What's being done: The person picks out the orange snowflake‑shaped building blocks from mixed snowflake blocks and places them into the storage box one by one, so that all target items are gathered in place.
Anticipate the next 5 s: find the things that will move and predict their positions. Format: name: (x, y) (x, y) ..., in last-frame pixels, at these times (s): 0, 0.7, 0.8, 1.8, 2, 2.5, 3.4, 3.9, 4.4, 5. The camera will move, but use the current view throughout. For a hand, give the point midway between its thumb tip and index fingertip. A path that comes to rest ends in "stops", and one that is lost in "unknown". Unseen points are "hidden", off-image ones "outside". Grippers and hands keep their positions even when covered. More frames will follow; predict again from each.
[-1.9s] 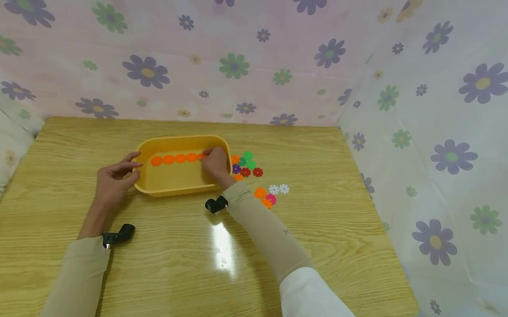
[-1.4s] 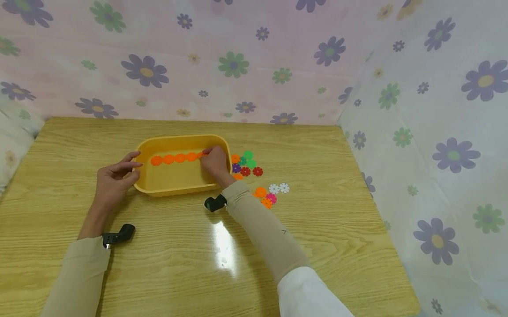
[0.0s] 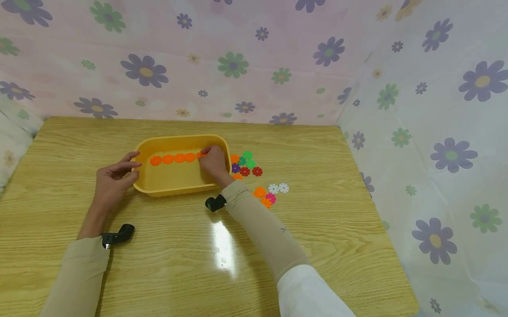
right hand: (205, 156) (206, 157) (206, 157) (210, 125) (228, 120) (244, 149) (239, 157) stops

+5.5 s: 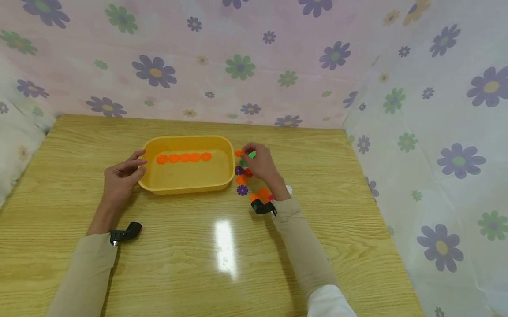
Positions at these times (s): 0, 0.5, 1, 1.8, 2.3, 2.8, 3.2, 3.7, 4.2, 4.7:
orange snowflake block: (239, 153) (233, 152) (212, 166) (209, 167) (200, 174) (195, 180) (192, 181) (190, 181) (177, 178) (172, 174)
right hand: (245, 154) (235, 150) (214, 165) (210, 166) (203, 173) (198, 180) (195, 181) (191, 182) (181, 177) (174, 173)

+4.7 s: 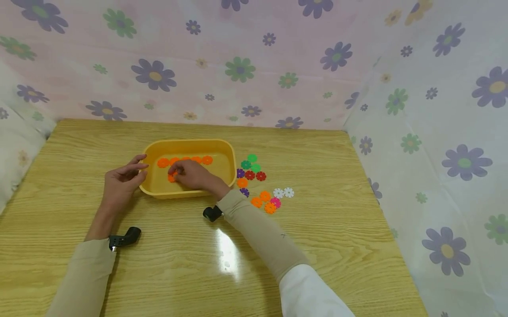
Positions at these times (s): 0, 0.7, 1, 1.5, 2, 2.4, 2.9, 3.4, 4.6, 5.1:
orange snowflake block: (172, 178) (167, 178) stops
right hand: (175, 176) (169, 177) (168, 176) (167, 176) (166, 176) (166, 174) (165, 145) (230, 124) (240, 184) (245, 186)

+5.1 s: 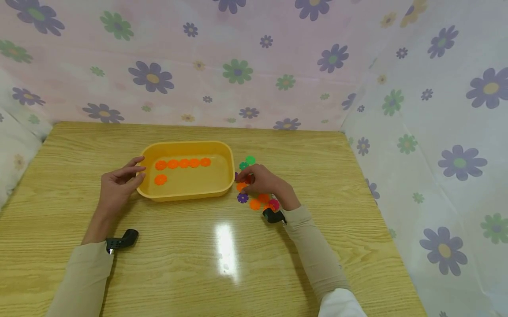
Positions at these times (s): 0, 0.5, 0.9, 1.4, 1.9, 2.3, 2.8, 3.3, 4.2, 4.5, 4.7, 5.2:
orange snowflake block: (241, 187) (243, 188) (245, 187) (245, 188) (246, 189) (245, 190) (240, 188) (228, 182) (207, 174) (204, 175) (203, 176) (196, 179)
right hand: (244, 187) (244, 191) (244, 190) (247, 189) (251, 191) (251, 190) (243, 189) (232, 182) (211, 175) (207, 175) (204, 176) (198, 179)

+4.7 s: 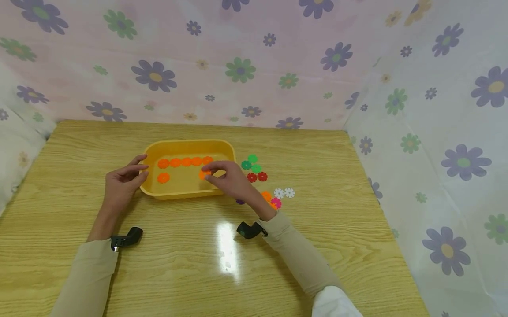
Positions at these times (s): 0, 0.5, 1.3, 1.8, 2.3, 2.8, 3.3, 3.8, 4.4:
orange snowflake block: (206, 174) (198, 177) (193, 186) (189, 188) (188, 186) (182, 182) (181, 178) (179, 177) (175, 177)
right hand: (207, 175) (200, 177) (195, 187) (193, 188) (191, 186) (184, 182) (183, 180) (182, 176) (178, 177)

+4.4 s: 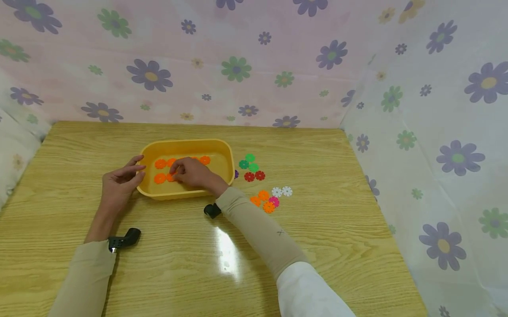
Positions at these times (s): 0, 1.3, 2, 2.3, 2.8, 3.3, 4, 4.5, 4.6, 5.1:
right hand: (175, 177) (175, 173) (206, 138) (240, 150) (265, 186) (267, 194) (265, 195) (264, 197) (264, 196) (263, 191)

